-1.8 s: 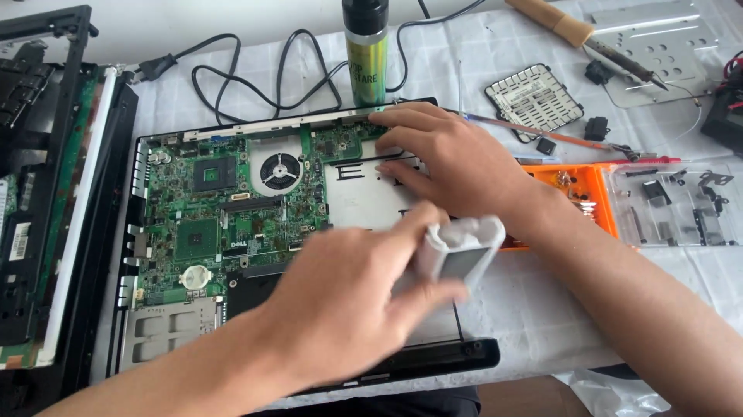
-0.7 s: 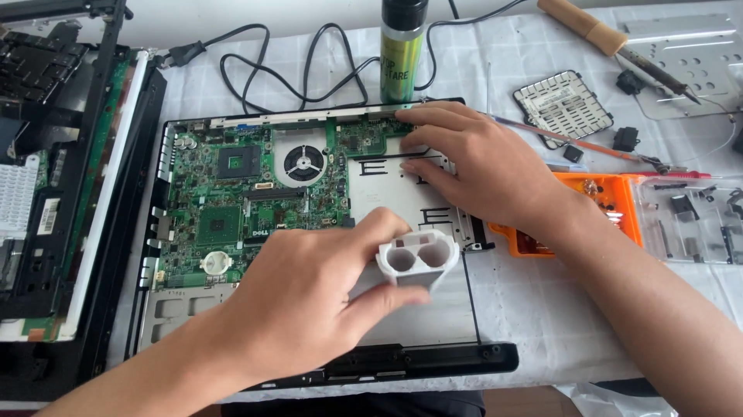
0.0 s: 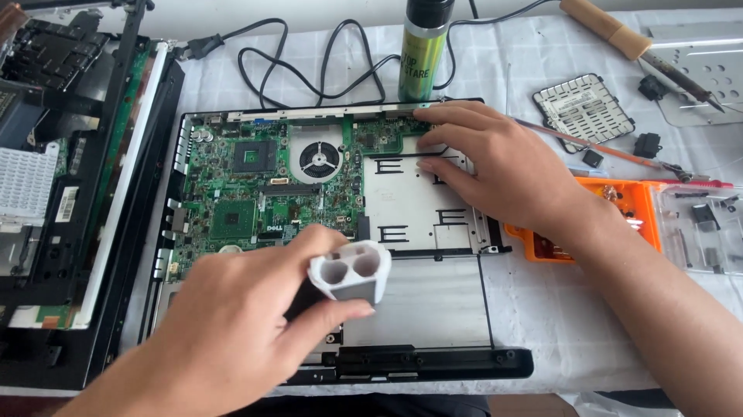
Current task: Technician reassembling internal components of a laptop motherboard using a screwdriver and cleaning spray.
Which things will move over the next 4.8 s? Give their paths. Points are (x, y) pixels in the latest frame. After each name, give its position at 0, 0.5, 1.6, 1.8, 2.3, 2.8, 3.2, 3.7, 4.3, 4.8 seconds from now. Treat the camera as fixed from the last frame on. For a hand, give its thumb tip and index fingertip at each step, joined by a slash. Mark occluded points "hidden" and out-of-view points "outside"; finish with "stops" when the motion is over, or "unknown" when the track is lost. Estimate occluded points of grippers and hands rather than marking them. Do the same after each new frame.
white and grey cleaning brush: (351, 279) (412, 283) (486, 276) (385, 276) (519, 266) (458, 333) (388, 334) (501, 343) (407, 346) (490, 346)
left hand: (362, 340)/(352, 299) (421, 319)/(399, 274) (491, 299)/(463, 263) (400, 286)/(408, 257) (518, 302)/(496, 245) (455, 339)/(439, 317) (389, 346)/(370, 313) (490, 349)/(479, 331) (385, 347)/(387, 339) (470, 347)/(470, 341)

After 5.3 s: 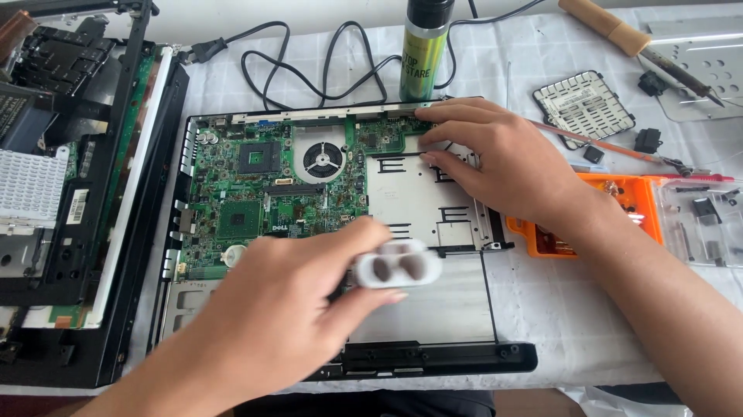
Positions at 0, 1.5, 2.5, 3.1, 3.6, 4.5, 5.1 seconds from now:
white and grey cleaning brush: (397, 266) (358, 284) (327, 296) (480, 300) (212, 337) (299, 338) (300, 342)
left hand: (390, 295)/(384, 263) (376, 315)/(377, 280) (352, 329)/(352, 289) (473, 326)/(459, 267) (225, 363)/(234, 307) (301, 377)/(301, 325) (328, 383)/(329, 318)
right hand: (427, 153)/(423, 148) (427, 159)/(424, 149) (419, 266)/(412, 262) (427, 261)/(417, 266) (421, 262)/(406, 270) stops

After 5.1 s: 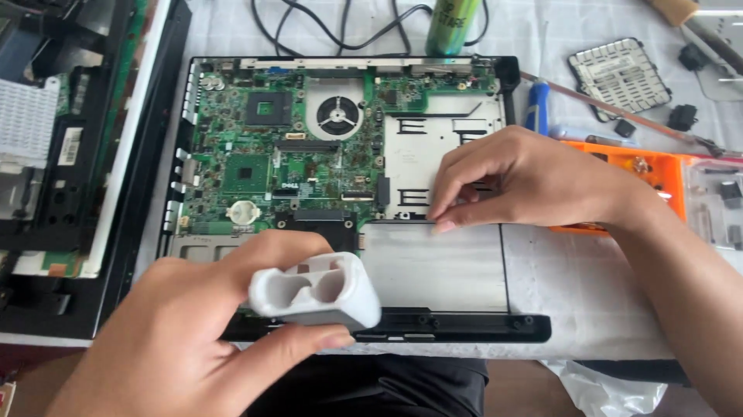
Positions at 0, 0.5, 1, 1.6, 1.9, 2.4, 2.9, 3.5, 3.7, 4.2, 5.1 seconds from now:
white and grey cleaning brush: (317, 297) (428, 351) (375, 322) (346, 329) (508, 357) (493, 330) (476, 262) (533, 271) (563, 292) (574, 326) (528, 317)
left hand: (346, 340)/(347, 274) (398, 342)/(425, 321) (347, 355)/(364, 312) (374, 357)/(357, 294) (495, 373)/(504, 315) (489, 360)/(487, 311) (489, 275)/(468, 239) (542, 309)/(521, 237) (550, 324)/(540, 247) (555, 347)/(552, 295) (524, 360)/(513, 311)
right hand: (442, 229)/(431, 228) (442, 232)/(436, 230) (442, 234)/(431, 230) (443, 233)/(434, 229) (445, 233)/(439, 229) (444, 233)/(440, 228) (451, 218)/(450, 223) (455, 222)/(440, 228) stops

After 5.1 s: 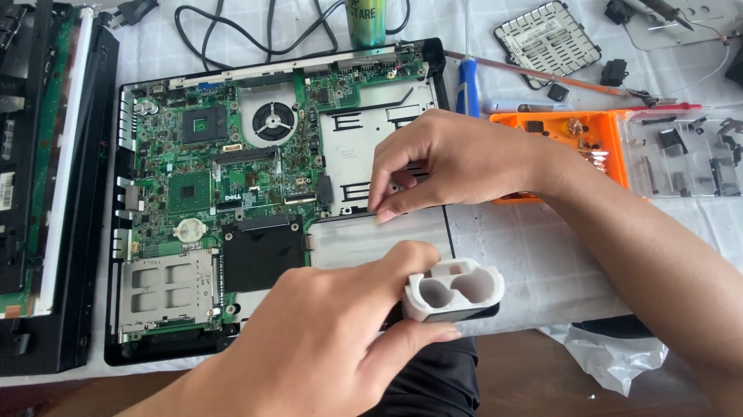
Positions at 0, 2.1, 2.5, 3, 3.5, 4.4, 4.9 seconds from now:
white and grey cleaning brush: (450, 294) (451, 332) (450, 323) (438, 321) (514, 327) (410, 301) (457, 306)
left hand: (451, 336)/(434, 290) (435, 360)/(437, 316) (455, 341)/(439, 330) (426, 307)/(420, 295) (483, 332)/(475, 294) (419, 339)/(406, 293) (441, 339)/(441, 289)
right hand: (382, 224)/(376, 217) (435, 321)/(414, 293) (437, 329)/(415, 298) (462, 323)/(440, 280) (370, 140)/(366, 124) (348, 167)/(345, 151) (349, 168)/(346, 153)

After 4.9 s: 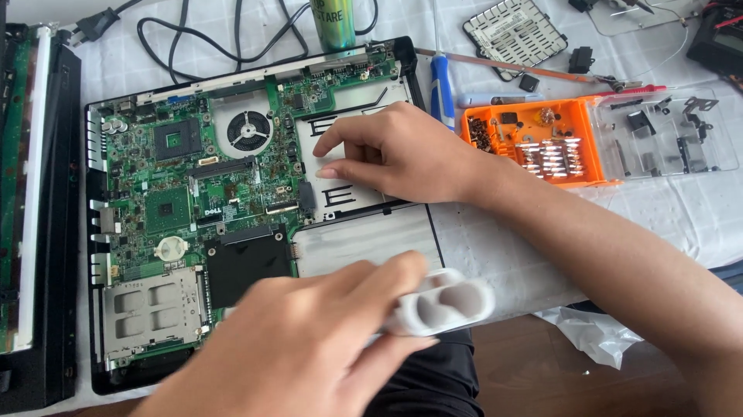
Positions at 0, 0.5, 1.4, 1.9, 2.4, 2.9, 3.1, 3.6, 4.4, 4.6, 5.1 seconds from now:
white and grey cleaning brush: (439, 305) (482, 334) (425, 345) (397, 313) (396, 327) (506, 323) (501, 299) (508, 313) (298, 349) (253, 346) (157, 351)
left hand: (426, 338)/(423, 289) (438, 338)/(443, 307) (383, 336)/(400, 321) (406, 344)/(396, 296) (405, 343)/(417, 288) (474, 325)/(477, 276) (483, 313)/(481, 275) (483, 336)/(477, 289) (301, 372)/(312, 322) (261, 377)/(274, 321) (200, 385)/(184, 317)
right hand: (325, 174)/(321, 158) (324, 175)/(322, 162) (324, 175)/(322, 164) (326, 173)/(323, 164) (326, 173)/(323, 162) (323, 175)/(324, 163) (322, 174)/(322, 162) (319, 188)/(317, 165) (320, 188)/(313, 170) (321, 183)/(311, 169) (322, 181)/(313, 170)

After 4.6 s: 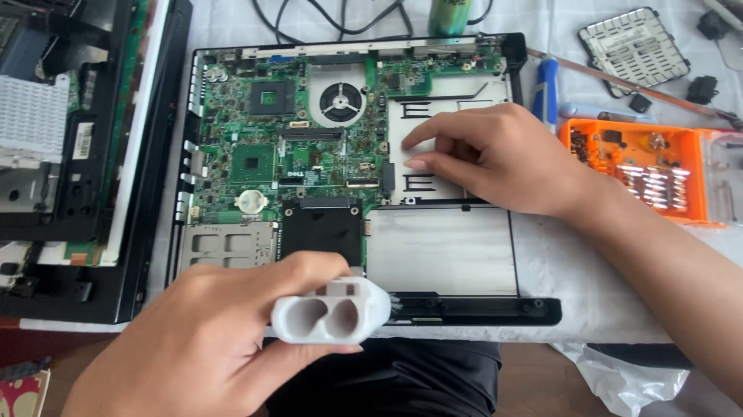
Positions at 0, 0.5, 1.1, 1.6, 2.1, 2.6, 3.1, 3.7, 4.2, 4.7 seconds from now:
white and grey cleaning brush: (333, 310) (243, 295) (364, 332) (184, 250) (94, 341) (201, 285) (194, 288) (175, 291) (164, 306) (211, 266)
left hand: (337, 342)/(356, 291) (276, 336)/(270, 268) (358, 333)/(356, 288) (243, 287)/(212, 231) (149, 359)/(142, 274) (187, 331)/(202, 287) (191, 328)/(208, 272) (169, 334)/(180, 277) (182, 337)/(205, 282) (209, 284)/(202, 223)

